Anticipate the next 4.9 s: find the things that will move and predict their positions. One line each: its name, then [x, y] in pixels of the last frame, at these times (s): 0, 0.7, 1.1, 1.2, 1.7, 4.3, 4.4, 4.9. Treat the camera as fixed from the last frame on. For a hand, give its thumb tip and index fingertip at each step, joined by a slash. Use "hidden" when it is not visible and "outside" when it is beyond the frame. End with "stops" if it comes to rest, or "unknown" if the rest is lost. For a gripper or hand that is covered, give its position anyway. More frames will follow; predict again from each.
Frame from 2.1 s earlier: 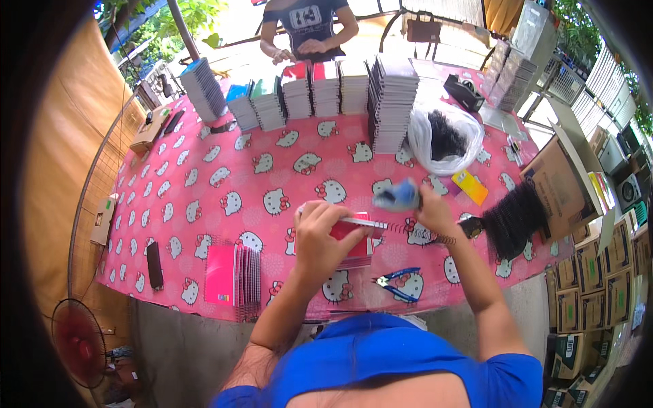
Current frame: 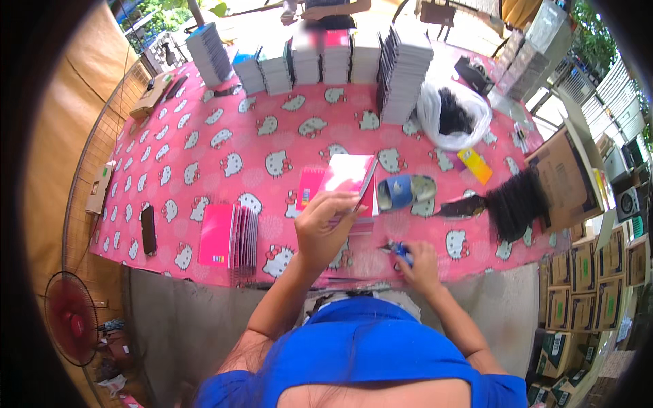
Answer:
blue-handled cutting pliers: [399, 251] [376, 241] [380, 254] [375, 262] [384, 257] stops
pink notebook: [347, 184] [291, 193] [190, 239] [201, 231] [221, 234] stops
pink notebook: [312, 188] [312, 188] [312, 188] [312, 188] [312, 188] [312, 188] [312, 188] [346, 198]
black spiral binding coil: [365, 184] [275, 176] [180, 236] [189, 228] [239, 230] hidden hidden hidden
left hand: [357, 206]/[350, 199] [266, 199]/[254, 207] [173, 259]/[171, 263] [186, 251]/[176, 252] [176, 276]/[173, 261] [123, 70]/[129, 50] [299, 110]/[309, 94] [358, 180]/[355, 175]
right hand: [395, 263]/[403, 242] [371, 251]/[375, 231] [379, 268]/[385, 246] [365, 277]/[363, 257] [221, 221]/[219, 195] [489, 212]/[503, 205] [491, 213]/[502, 207] [497, 210]/[500, 207]

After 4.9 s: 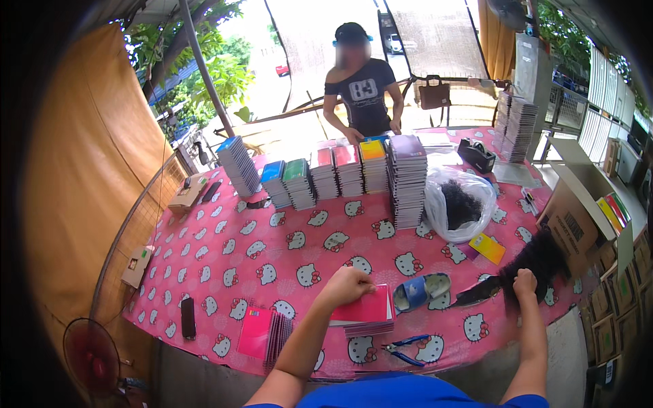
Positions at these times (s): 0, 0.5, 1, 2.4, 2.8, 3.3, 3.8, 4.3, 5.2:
blue slide sandal: [421, 291] [421, 291] [421, 291] [421, 291] [421, 291] [430, 256] [422, 263] [377, 268] [411, 286]
pink notebook: [364, 305] [363, 297] [359, 297] [355, 301] [356, 308] [361, 306] [361, 304] [366, 306] [351, 295]
black spiral binding coil: hidden hidden hidden [405, 300] [404, 304] [418, 305] [388, 297] [368, 293] [352, 291]
left hand: [374, 289]/[371, 283] [368, 290]/[368, 283] [373, 292]/[370, 284] [370, 304]/[365, 296] [369, 310]/[359, 298] [376, 305]/[361, 296] [357, 300]/[345, 290] [345, 297]/[335, 282] [340, 308]/[328, 304]
right hand: [516, 280]/[519, 276] [512, 266]/[513, 263] [392, 323]/[388, 285] [381, 301]/[389, 292] [421, 269]/[424, 255] [422, 276]/[423, 262] [412, 279]/[407, 264] [398, 274]/[388, 258] [394, 356]/[399, 330]

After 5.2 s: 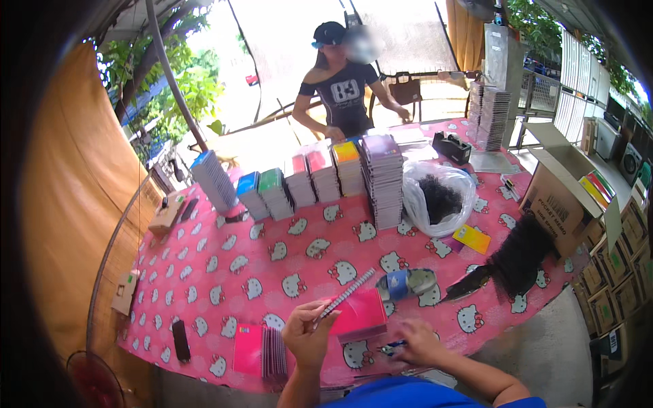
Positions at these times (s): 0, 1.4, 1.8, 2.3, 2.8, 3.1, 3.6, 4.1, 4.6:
pink notebook: [345, 298] [249, 343] stops
pink notebook: [360, 311] [360, 311] [360, 311] [356, 307] [351, 289] [356, 309] [358, 305] [355, 306] [355, 313]
black spiral binding coil: [346, 294] [264, 344] [264, 344] [264, 344] hidden hidden hidden hidden hidden
black spiral binding coil: hidden hidden hidden hidden [437, 268] [425, 281] [407, 286] [394, 299] [396, 302]
left hand: [335, 313]/[322, 309] [229, 357]/[228, 360] [231, 346]/[220, 340] [364, 291]/[359, 284] [357, 283]/[354, 270] [362, 291]/[357, 276] [369, 302]/[363, 292] [370, 304]/[365, 296] [373, 311]/[363, 304]
right hand: [395, 355]/[397, 328] [444, 307]/[448, 290] [502, 265]/[507, 262] [503, 257]/[506, 252] [430, 266]/[428, 258] [413, 282]/[411, 273] [396, 294]/[391, 281] [385, 301]/[387, 292] [381, 303]/[386, 295]

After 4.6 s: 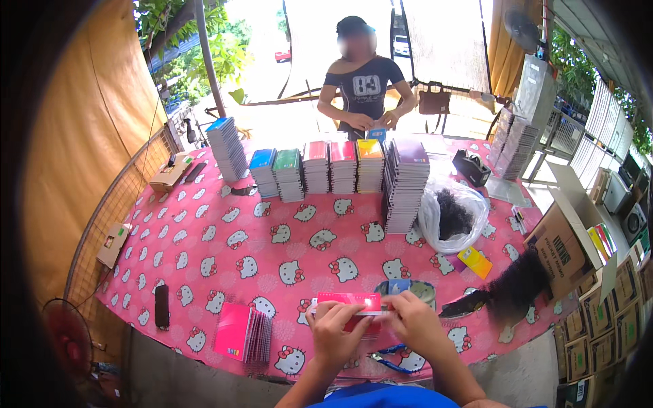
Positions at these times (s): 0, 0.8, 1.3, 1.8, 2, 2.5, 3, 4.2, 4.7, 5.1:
blue slide sandal: [405, 292] [405, 292] [405, 292] [405, 292] [405, 292] [436, 257] [398, 279] [409, 297] stops
blue-handled cutting pliers: [388, 357] [388, 357] [388, 357] [388, 357] [388, 357] [388, 357] [388, 357] [383, 359] [380, 340] [390, 349]
pink notebook: [354, 319] [353, 316] [353, 312] [352, 311] [360, 309] [356, 315] [358, 310] [346, 303] [365, 305] [299, 303]
black spiral binding coil: [396, 314] hidden hidden hidden hidden [408, 313] [366, 305] [369, 303] [366, 301] [300, 303]
left hand: [369, 318]/[361, 310] [368, 320]/[363, 312] [370, 317]/[365, 307] [368, 314]/[364, 307] [377, 312]/[369, 302] [373, 316]/[361, 305] [350, 306]/[338, 288] [360, 330]/[359, 322] [357, 321]/[353, 316] [283, 316]/[270, 309]
right hand: [380, 312]/[387, 305] [381, 317]/[385, 311] [385, 316]/[386, 305] [380, 310]/[382, 306] [419, 284]/[423, 272] [417, 278]/[417, 260] [397, 287]/[394, 272] [389, 364]/[392, 346] [378, 347]/[386, 324] [389, 359]/[394, 340]

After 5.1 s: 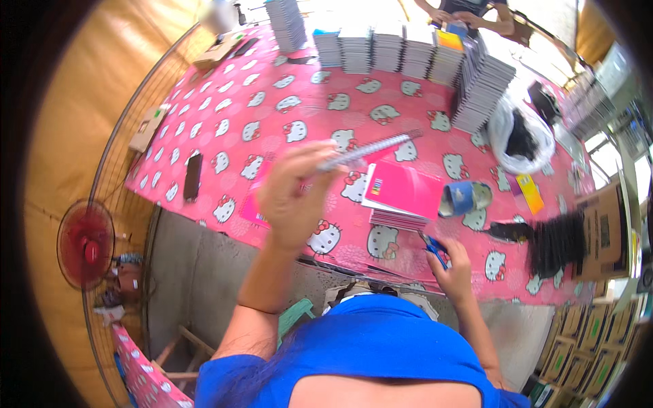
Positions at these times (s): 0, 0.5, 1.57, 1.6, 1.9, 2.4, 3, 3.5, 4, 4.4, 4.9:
blue-handled cutting pliers: [434, 248] [437, 261] stops
pink notebook: [362, 155] [268, 197] stops
pink notebook: [404, 191] [404, 191] [433, 181] [436, 180] [423, 184] [418, 186] [422, 185] [422, 186] [427, 186] [422, 195] [424, 201]
black spiral binding coil: [367, 150] [288, 199] [284, 200] [284, 200] hidden hidden hidden hidden hidden hidden hidden
black spiral binding coil: hidden hidden hidden hidden hidden hidden [488, 207] [470, 201] [477, 203] hidden hidden
left hand: [338, 168]/[326, 155] [284, 170]/[292, 157] [380, 173]/[359, 140] [380, 172]/[359, 137] [395, 190]/[399, 154] [416, 179]/[416, 174] [438, 193]/[434, 183] [440, 193]/[435, 186] [442, 193]/[435, 184] [426, 191]/[418, 182] [430, 197]/[422, 188]
right hand: [428, 259]/[438, 240] [461, 207]/[468, 196] [446, 184]/[461, 181] [449, 184]/[463, 181] [425, 194]/[440, 182] [518, 228]/[528, 225] [479, 198]/[484, 193] [460, 200]/[461, 190] [461, 202]/[464, 191] [444, 193]/[446, 186] [443, 200]/[443, 189]

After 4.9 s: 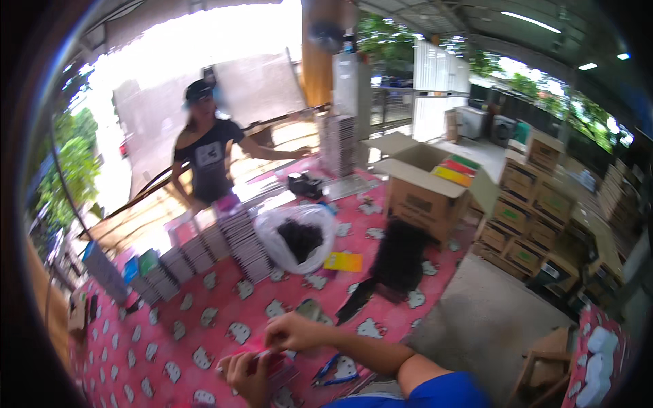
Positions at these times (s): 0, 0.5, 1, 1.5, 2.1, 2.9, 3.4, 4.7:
pink notebook: [262, 364] [252, 359] [257, 359] [254, 358] [251, 361] [248, 365] [250, 359] [246, 362]
black spiral binding coil: hidden hidden hidden [290, 331] [296, 344] [289, 341] [285, 334] hidden
left hand: [267, 356]/[256, 356] [263, 355]/[253, 354] [272, 351]/[262, 351] [270, 350]/[260, 348] [279, 369]/[272, 367] [268, 359]/[259, 356] [264, 351]/[251, 347] [260, 355]/[254, 349]
right hand: [274, 350]/[268, 344] [273, 344]/[267, 338] [284, 339]/[276, 336] [281, 342]/[274, 336] [291, 355]/[282, 352] [280, 351]/[274, 345] [277, 348]/[273, 340] [267, 349]/[267, 344]

